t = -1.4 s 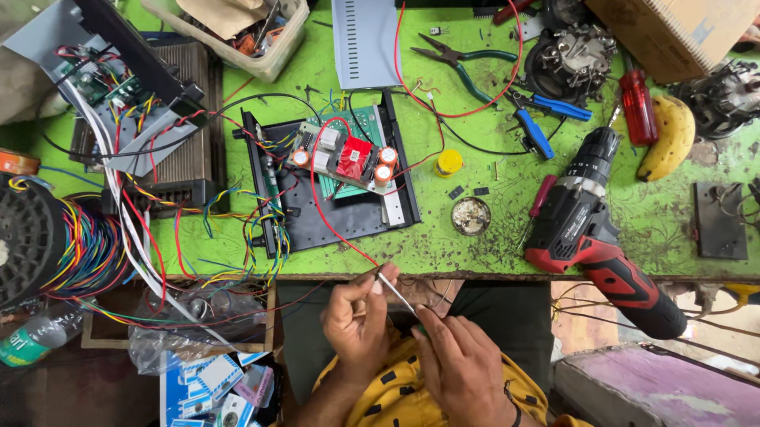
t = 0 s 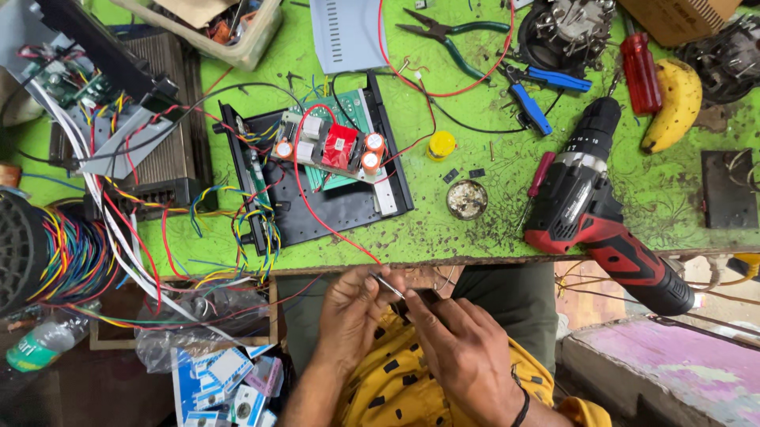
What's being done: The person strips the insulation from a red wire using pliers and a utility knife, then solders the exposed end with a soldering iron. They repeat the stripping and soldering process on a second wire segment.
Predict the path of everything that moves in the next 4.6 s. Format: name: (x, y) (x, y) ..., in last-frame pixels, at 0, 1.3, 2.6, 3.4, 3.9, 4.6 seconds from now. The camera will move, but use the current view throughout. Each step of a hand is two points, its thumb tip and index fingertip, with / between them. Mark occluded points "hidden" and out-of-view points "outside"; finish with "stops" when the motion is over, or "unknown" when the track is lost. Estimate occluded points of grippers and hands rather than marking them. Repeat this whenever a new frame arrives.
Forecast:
red wire: (304, 199) (334, 188) (354, 187) (342, 188) (347, 192) (354, 189)
green-handled screwdriver: (406, 300) (528, 116) (482, 102) stops
left hand: (373, 280)/(382, 271) (392, 274)/(400, 262) (394, 287)/(392, 281) (426, 285)/(430, 279) (407, 279)/(409, 271) (367, 231)/(362, 216)
right hand: (419, 329)/(412, 292) (531, 133)/(541, 104) (515, 133)/(531, 129) (489, 235)/(489, 219) (430, 281)/(427, 260) (456, 225)/(460, 216)

